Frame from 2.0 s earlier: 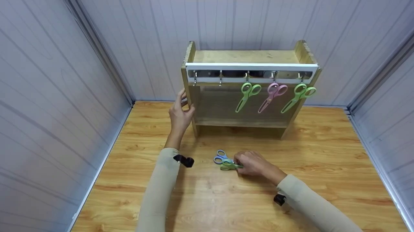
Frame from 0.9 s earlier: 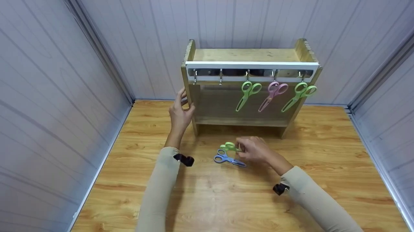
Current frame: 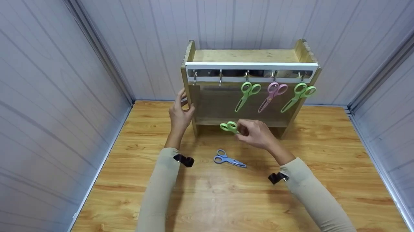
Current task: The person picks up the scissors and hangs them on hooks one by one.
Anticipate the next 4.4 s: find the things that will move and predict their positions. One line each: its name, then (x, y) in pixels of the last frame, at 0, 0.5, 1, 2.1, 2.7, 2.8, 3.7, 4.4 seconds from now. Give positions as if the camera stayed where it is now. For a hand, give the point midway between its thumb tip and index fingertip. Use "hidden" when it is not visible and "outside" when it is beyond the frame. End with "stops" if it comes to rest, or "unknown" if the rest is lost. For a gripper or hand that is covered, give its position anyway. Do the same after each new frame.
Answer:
green scissors: (235, 130) (231, 122) (227, 116) (225, 99) (225, 97) (225, 97) (222, 98) (219, 96)
right hand: (235, 133) (231, 125) (227, 119) (224, 102) (223, 101) stops

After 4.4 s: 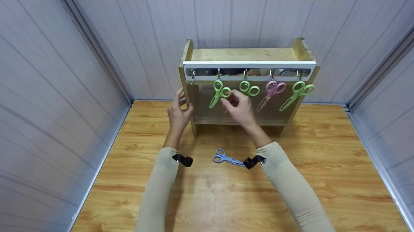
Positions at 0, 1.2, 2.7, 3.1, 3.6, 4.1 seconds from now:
right hand: (219, 98) (222, 111) (227, 142) (228, 151) (230, 159) (231, 161)

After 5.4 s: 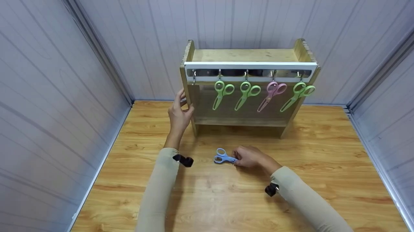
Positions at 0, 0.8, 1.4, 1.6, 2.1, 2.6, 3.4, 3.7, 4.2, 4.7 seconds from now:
blue scissors: (229, 159) (229, 146) (230, 136) (229, 133) (226, 124) (222, 117) (214, 106) (211, 103) (207, 97) (205, 93)
right hand: (233, 161) (233, 149) (234, 139) (233, 137) (229, 129) (225, 123) (217, 113) (214, 110) (210, 104) (208, 101)

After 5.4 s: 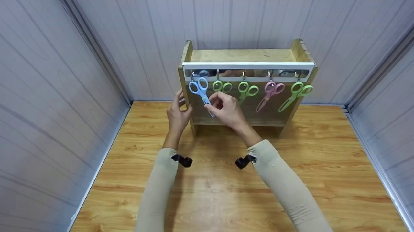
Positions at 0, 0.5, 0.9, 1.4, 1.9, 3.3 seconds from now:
blue scissors: (203, 95) (201, 97) (200, 97) (199, 98) (197, 98) (195, 97)
right hand: (205, 103) (201, 105) (201, 104) (200, 103) (197, 104) (215, 114)

